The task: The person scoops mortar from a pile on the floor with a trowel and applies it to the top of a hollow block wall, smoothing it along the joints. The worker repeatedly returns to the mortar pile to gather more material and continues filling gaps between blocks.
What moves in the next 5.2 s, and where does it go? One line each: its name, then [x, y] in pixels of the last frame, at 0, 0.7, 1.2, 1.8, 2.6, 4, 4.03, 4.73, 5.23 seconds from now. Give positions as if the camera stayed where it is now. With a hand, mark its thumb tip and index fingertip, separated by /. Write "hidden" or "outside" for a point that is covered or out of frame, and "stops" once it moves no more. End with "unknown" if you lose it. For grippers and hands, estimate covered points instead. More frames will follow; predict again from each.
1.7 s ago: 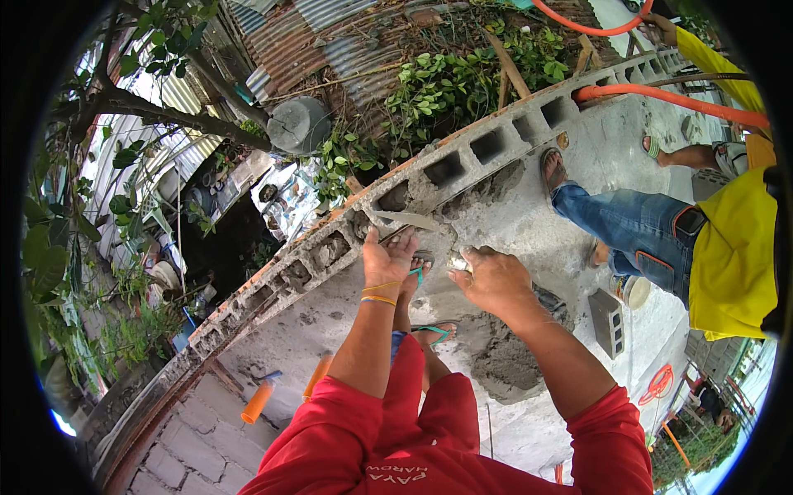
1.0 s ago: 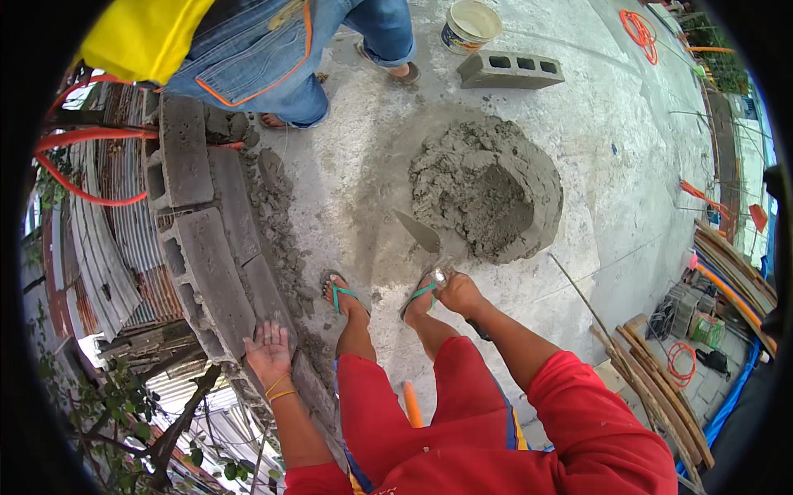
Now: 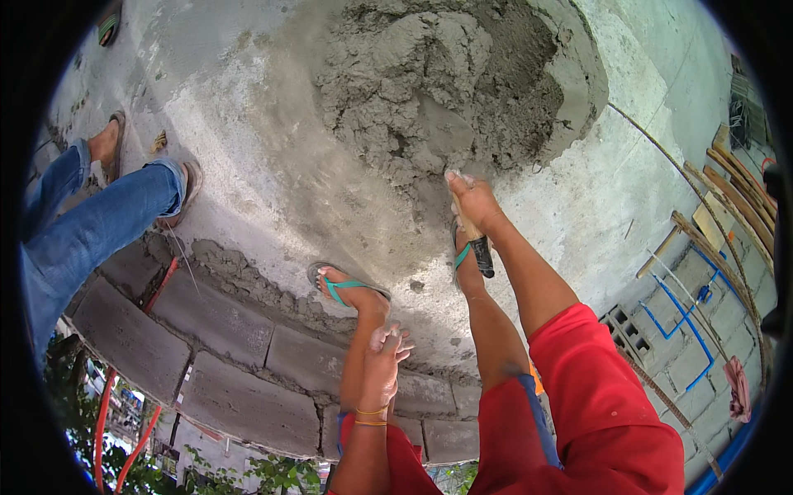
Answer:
metal trowel with wooden handle: [454, 167] [462, 166] [499, 271] [199, 436] [163, 421] [407, 192] [411, 182] [431, 155] [452, 181]
left hand: [396, 331]/[398, 324] [401, 338]/[403, 329] [383, 380]/[387, 363] [314, 448]/[313, 420] [297, 442]/[289, 415] [427, 341]/[433, 328] [426, 340]/[431, 326] [415, 326]/[420, 318] [423, 320]/[427, 314]
right hand: [446, 175]/[451, 191] [445, 180]/[452, 179] [500, 301]/[516, 294] [207, 454]/[188, 429] [167, 431]/[154, 419] [402, 216]/[423, 213] [406, 205]/[426, 204] [418, 175]/[427, 174] [431, 218]/[452, 200]

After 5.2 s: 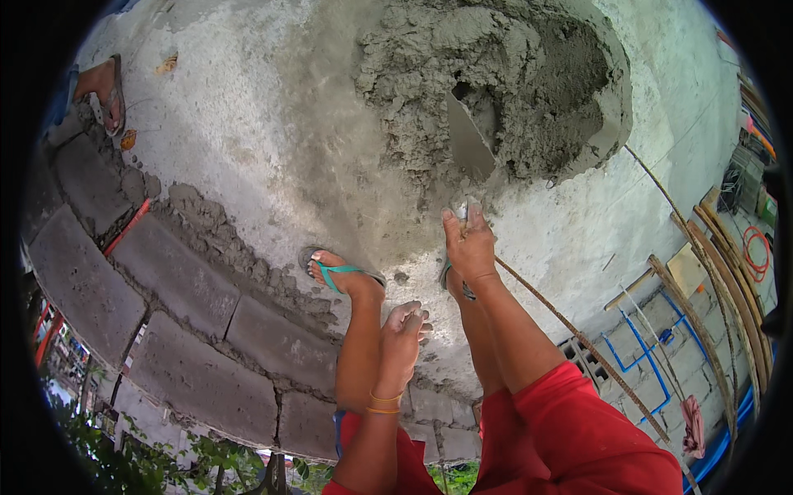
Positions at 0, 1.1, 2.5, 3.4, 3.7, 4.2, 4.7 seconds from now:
metal trowel with wooden handle: [472, 176] [469, 182] [87, 383] [111, 368] [109, 388] [153, 403] [211, 429]
left hand: [419, 313]/[420, 307] [400, 315]/[403, 304] [273, 424]/[271, 412] [160, 399]/[159, 391] [152, 404]/[147, 397] [188, 421]/[180, 414] [220, 431]/[214, 425]
right hand: [445, 208]/[466, 195] [450, 202]/[462, 200] [68, 384]/[73, 378] [133, 393]/[111, 367] [136, 418]/[112, 390] [184, 437]/[163, 405] [243, 461]/[232, 437]

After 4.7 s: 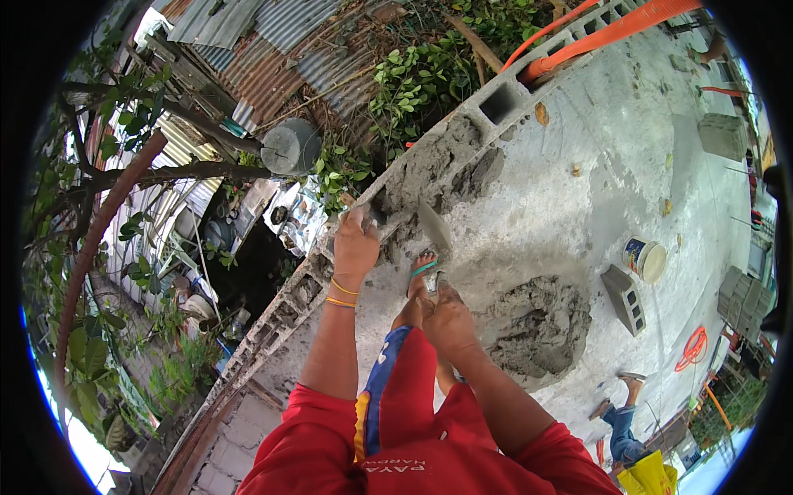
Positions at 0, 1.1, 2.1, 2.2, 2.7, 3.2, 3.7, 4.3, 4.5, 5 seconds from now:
metal trowel with wooden handle: [439, 257] [404, 277] [531, 337] [518, 339] [489, 339] [512, 326] [538, 353] [545, 252] [534, 193] [534, 172]
left hand: [372, 225]/[365, 210] [341, 253]/[331, 233] [484, 345]/[487, 336] [478, 342]/[479, 332] [472, 334]/[470, 324] [475, 336]/[476, 327] [487, 328]/[488, 316] [465, 125]/[454, 115] [481, 93]/[466, 84] [500, 76]/[478, 82]
right hand: [427, 297]/[442, 283] [398, 319]/[411, 294] [524, 342]/[525, 342] [510, 342]/[511, 343] [493, 338]/[482, 340] [508, 320]/[505, 324] [529, 352]/[528, 355] [531, 257]/[530, 264] [515, 199]/[518, 206] [509, 199]/[526, 194]

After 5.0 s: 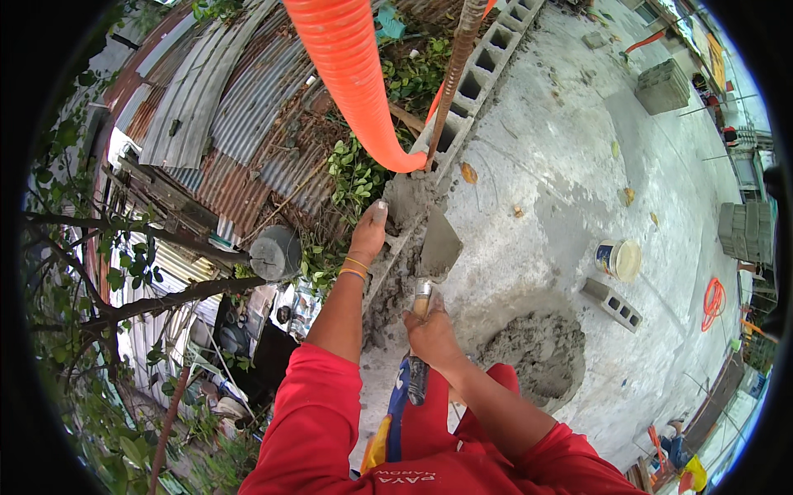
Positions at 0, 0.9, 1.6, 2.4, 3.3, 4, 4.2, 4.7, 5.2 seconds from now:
metal trowel with wooden handle: [429, 275] [450, 227] [457, 238] [494, 371] [473, 374] [506, 365] [487, 379] [508, 364] [513, 386]
left hand: [382, 200]/[377, 200] [367, 201]/[362, 197] [368, 206]/[367, 207] [462, 338]/[458, 330] [461, 391]/[458, 387] [458, 386]/[454, 381] [461, 385]/[457, 380] [460, 384]/[455, 379] [456, 370]/[454, 363]
right hand: [409, 307]/[429, 293] [464, 265]/[459, 242] [480, 271]/[476, 256] [482, 381]/[483, 381] [468, 368]/[469, 370] [503, 367]/[497, 370] [486, 376]/[478, 383] [506, 358]/[500, 362] [503, 384]/[502, 391]

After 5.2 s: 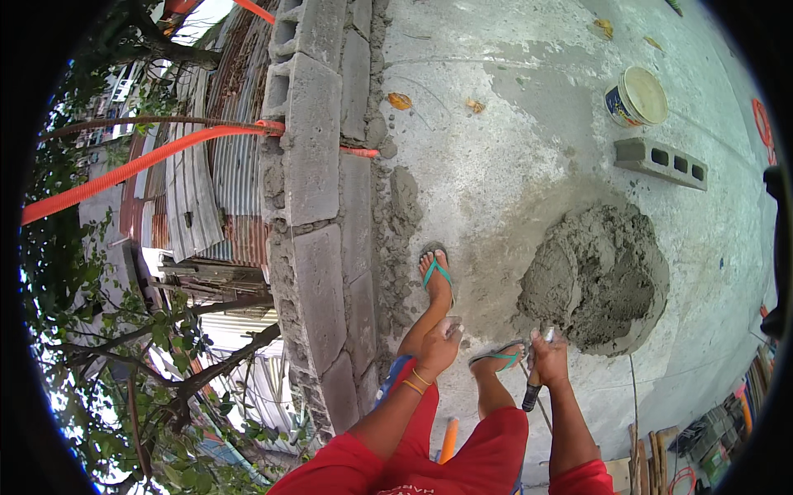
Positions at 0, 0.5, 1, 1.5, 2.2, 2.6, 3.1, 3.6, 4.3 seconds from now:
metal trowel with wooden handle: [550, 329] [363, 233] [283, 162] [287, 201] [324, 120] [342, 130] [346, 79] [314, 35] [281, 52]
left hand: [458, 330]/[457, 321] [322, 325]/[325, 320] [318, 345]/[322, 339] [270, 234]/[287, 228] [274, 158]/[291, 162] [295, 199]/[311, 197] [330, 212]/[345, 206] [296, 141]/[311, 137] [284, 164]/[284, 168]
right hand: [532, 331]/[537, 341] [343, 247]/[362, 256] [266, 189]/[298, 169] [269, 238]/[299, 206] [325, 165]/[348, 130] [389, 139]/[373, 133] [385, 83]/[372, 75] [350, 8]/[330, 23] [307, 24]/[292, 39]

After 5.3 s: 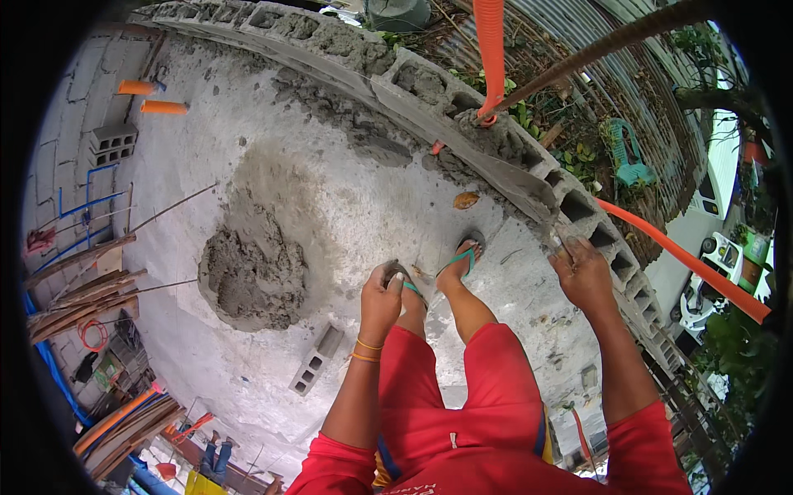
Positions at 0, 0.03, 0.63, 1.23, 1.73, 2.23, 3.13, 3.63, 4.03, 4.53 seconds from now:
metal trowel with wooden handle: [545, 213] [539, 209] [514, 222] [549, 172] [442, 173] [544, 235] [313, 219] [316, 244] [301, 262] [294, 267]
left hand: [397, 275]/[395, 261] [393, 281]/[391, 267] [339, 334]/[337, 322] [395, 331]/[391, 319] [397, 322]/[392, 311] [393, 338]/[390, 326] [364, 304]/[363, 298] [348, 306]/[347, 297] [353, 316]/[357, 310] [357, 306]/[358, 297]
right hand: [555, 251]/[562, 227] [551, 252]/[558, 228] [510, 244]/[520, 229] [556, 213]/[566, 191] [445, 187]/[441, 181] [549, 246]/[537, 242] [326, 233]/[324, 214] [331, 255]/[328, 246] [306, 270]/[308, 268] [297, 280]/[307, 265]

